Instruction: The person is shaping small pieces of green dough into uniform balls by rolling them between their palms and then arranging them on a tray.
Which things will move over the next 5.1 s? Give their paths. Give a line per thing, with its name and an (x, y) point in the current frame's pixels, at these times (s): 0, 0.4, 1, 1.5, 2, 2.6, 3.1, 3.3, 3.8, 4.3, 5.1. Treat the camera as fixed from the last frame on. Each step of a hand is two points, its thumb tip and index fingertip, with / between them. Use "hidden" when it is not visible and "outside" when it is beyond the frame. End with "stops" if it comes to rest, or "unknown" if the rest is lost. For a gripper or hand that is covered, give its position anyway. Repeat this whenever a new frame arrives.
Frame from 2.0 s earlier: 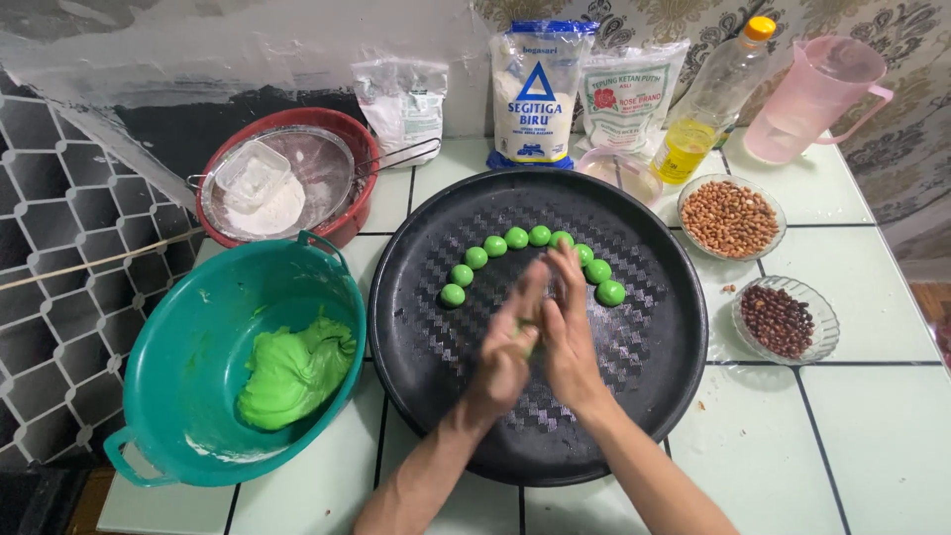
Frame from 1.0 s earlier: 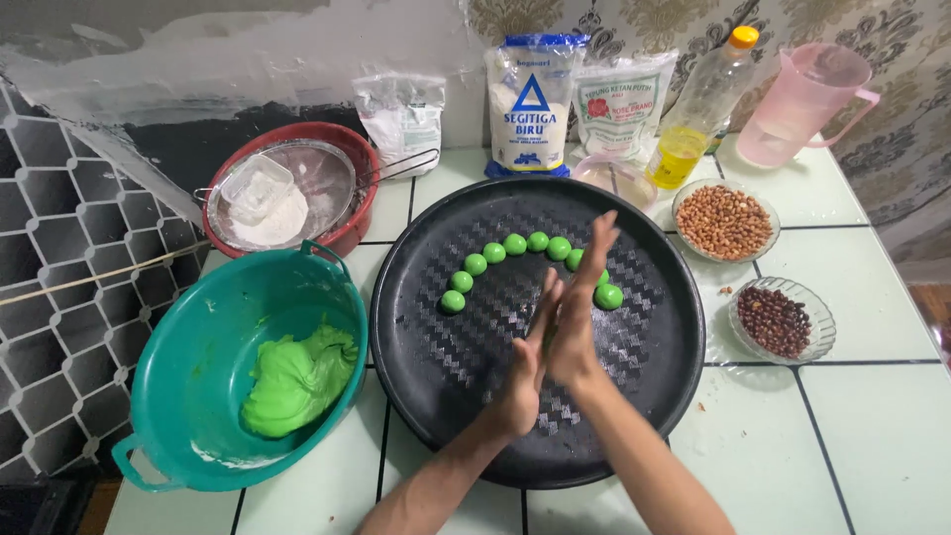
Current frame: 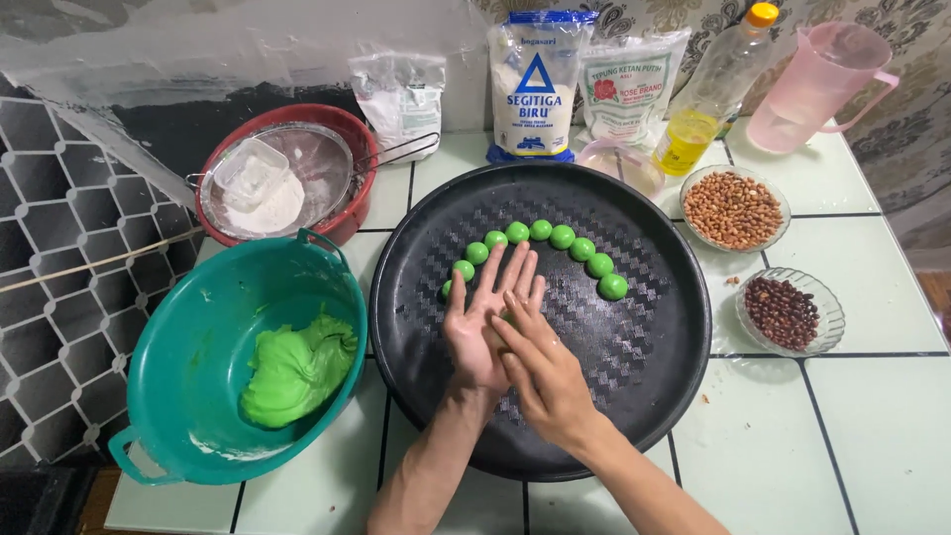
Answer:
small piece of green dough: (538, 313) (543, 305) (538, 292) (504, 302) (538, 354) hidden hidden hidden hidden (503, 337) (504, 353)
left hand: (457, 276)/(506, 241) (547, 306)/(551, 283) (513, 297)/(531, 276) (484, 285)/(512, 285) (520, 317)/(559, 284) (462, 315)/(491, 225) (443, 282)/(491, 223) (443, 284)/(514, 242) (432, 319)/(481, 229) (449, 255)/(517, 225) (450, 276)/(524, 242)
right hand: (514, 352)/(497, 316) (549, 312)/(569, 266) (545, 293)/(556, 264) (579, 320)/(577, 294) (547, 287)/(540, 230) (531, 314)/(542, 225) (474, 376)/(487, 264) (481, 334)/(506, 230) (489, 334)/(507, 222) (538, 316)/(541, 209) (497, 261)/(510, 202)

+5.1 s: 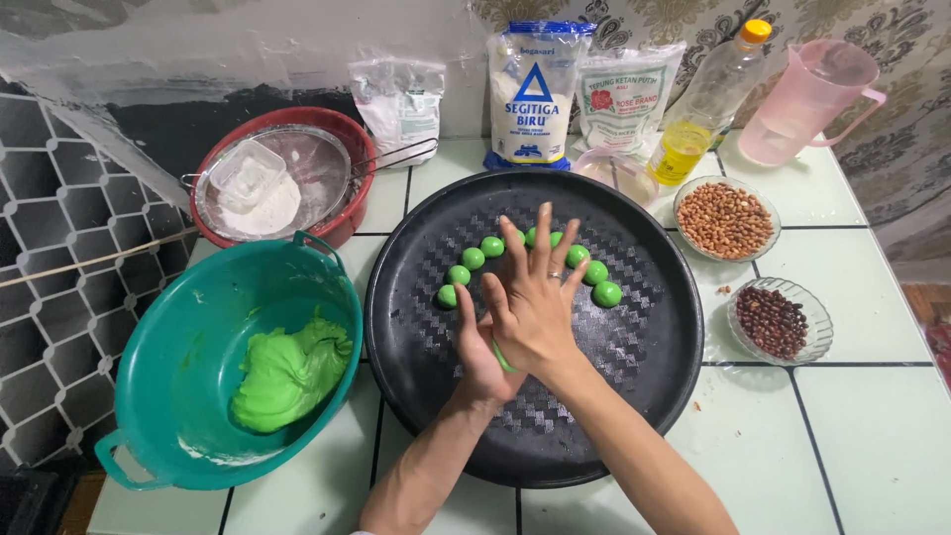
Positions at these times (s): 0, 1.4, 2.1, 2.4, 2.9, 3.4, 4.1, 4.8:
small piece of green dough: (502, 358) (497, 358) (504, 351) (506, 371) (513, 362) (508, 352) (531, 356) (525, 357)
left hand: (449, 279)/(523, 247) (447, 268)/(526, 250) (452, 286)/(531, 252) (464, 298)/(523, 264) (452, 270)/(511, 267) (444, 272)/(519, 247) (444, 273)/(481, 265) (422, 275)/(478, 258)
right hand: (497, 265)/(509, 207) (510, 364)/(506, 347) (519, 298)/(528, 252) (499, 286)/(516, 232) (504, 282)/(498, 238) (505, 349)/(505, 339) (533, 342)/(531, 330) (592, 178)/(607, 181)

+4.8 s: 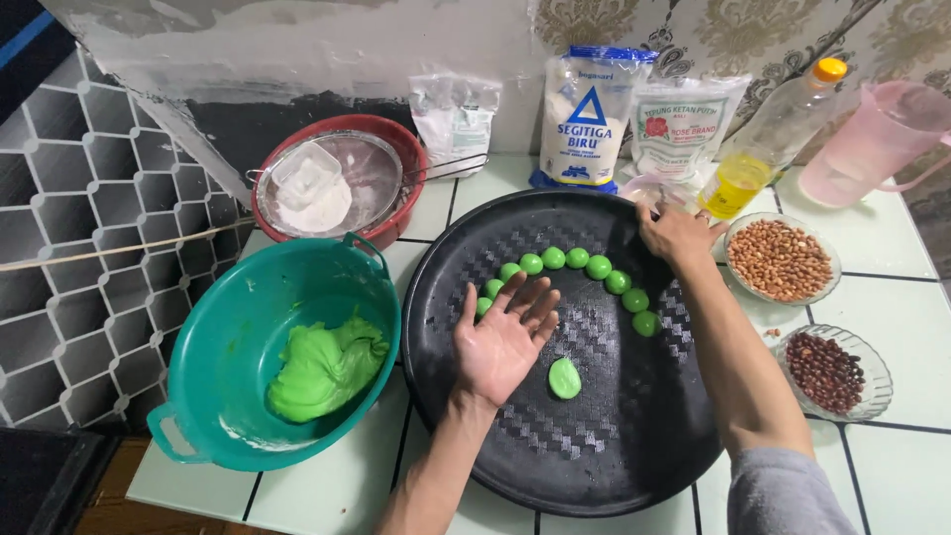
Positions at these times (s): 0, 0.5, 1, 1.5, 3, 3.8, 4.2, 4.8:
small piece of green dough: (565, 379) (565, 379) (565, 379) (565, 379) (565, 379) (563, 383) (533, 373) (537, 400)
left hand: (465, 284)/(521, 273) (458, 270)/(515, 254) (465, 281)/(529, 261) (464, 292)/(509, 277) (471, 284)/(536, 267) (475, 293)/(519, 277) (487, 300)/(548, 285) (500, 311)/(568, 287)
right hand: (640, 202)/(654, 206) (553, 348)/(522, 308) (518, 405)/(507, 347) (641, 283)/(643, 268) (515, 425)/(505, 371) (563, 386)/(560, 374) (533, 383)/(528, 357) (520, 309)/(549, 256)

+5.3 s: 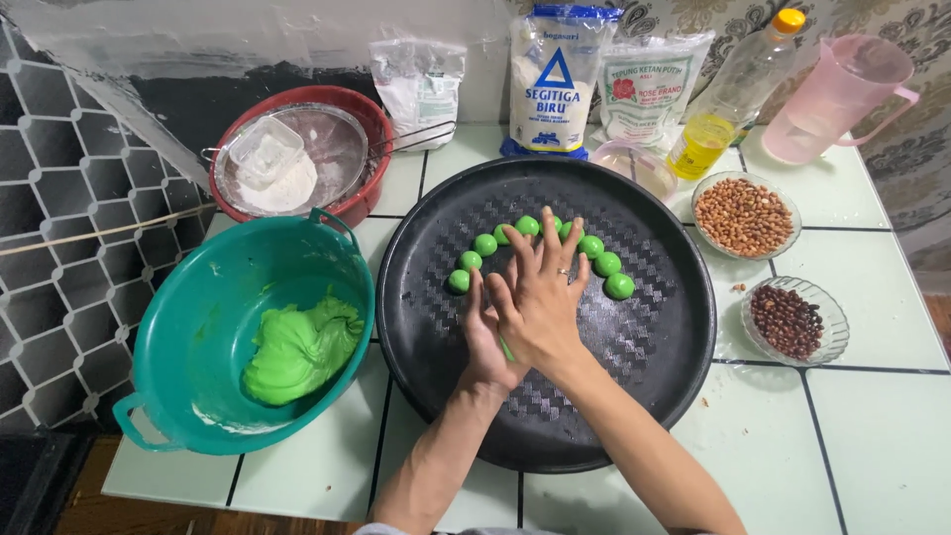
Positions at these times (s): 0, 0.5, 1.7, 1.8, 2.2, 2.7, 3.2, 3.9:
small piece of green dough: (507, 348) (506, 331) (522, 363) (518, 344) (522, 365) (516, 338) (497, 334) (492, 333)
left hand: (467, 257)/(528, 233) (454, 256)/(514, 240) (460, 267)/(535, 240) (460, 268)/(537, 241) (475, 266)/(554, 250) (459, 266)/(538, 236) (451, 265)/(516, 240) (458, 268)/(508, 249)
right hand: (494, 272)/(506, 226) (497, 334)/(485, 302) (497, 283)/(518, 230) (501, 275)/(515, 225) (492, 283)/(510, 229) (580, 233)/(582, 206) (759, 235)/(751, 245) (746, 240)/(734, 236)

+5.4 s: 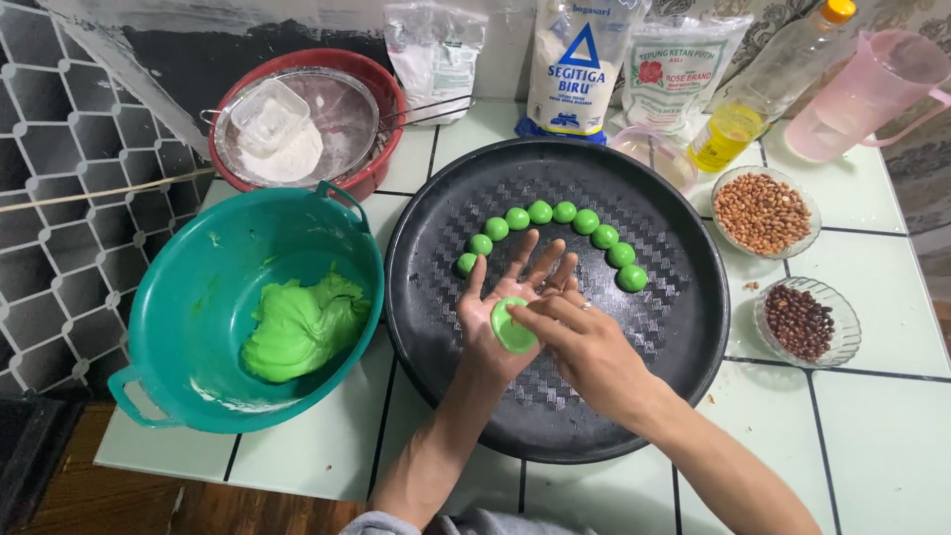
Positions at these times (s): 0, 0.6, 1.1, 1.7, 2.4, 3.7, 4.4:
left hand: (476, 258)/(532, 236) (478, 260)/(535, 238) (484, 262)/(540, 239) (483, 260)/(539, 237) (469, 259)/(518, 236) (480, 269)/(552, 234) (485, 259)/(548, 235)
right hand: (548, 327)/(514, 313) (541, 325)/(507, 320) (527, 326)/(517, 329) (545, 328)/(534, 315) (777, 239)/(774, 221) (521, 347)/(521, 308) (531, 340)/(526, 330)

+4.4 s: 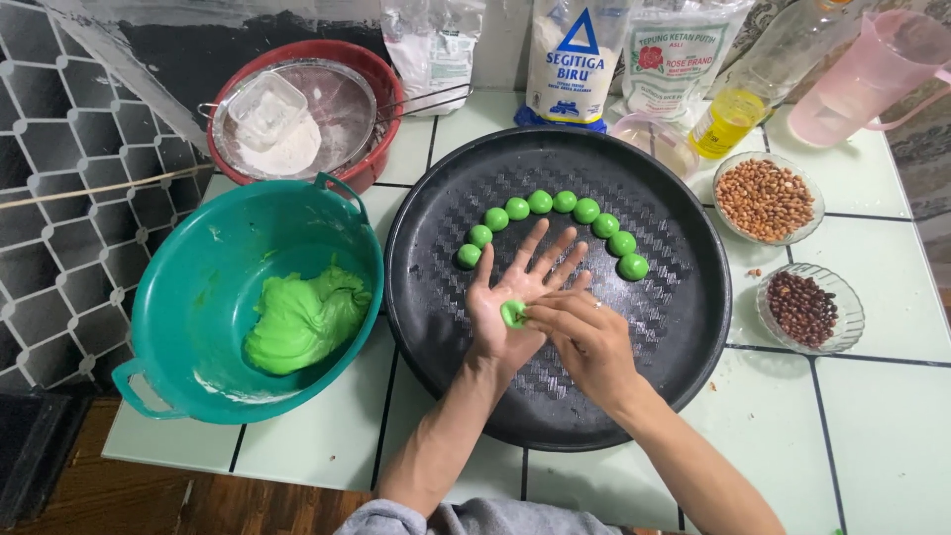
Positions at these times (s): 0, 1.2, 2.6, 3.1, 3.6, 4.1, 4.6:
left hand: (481, 246)/(545, 221) (489, 264)/(530, 230) (420, 277)/(498, 215) (476, 235)/(537, 226) (472, 230)/(534, 223) (494, 235)/(559, 234) (492, 239)/(559, 234)
right hand: (529, 325)/(523, 315) (548, 309)/(531, 304) (518, 319)/(519, 280) (521, 308)/(514, 291) (523, 311)/(516, 293) (536, 323)/(520, 318) (531, 327)/(522, 319)

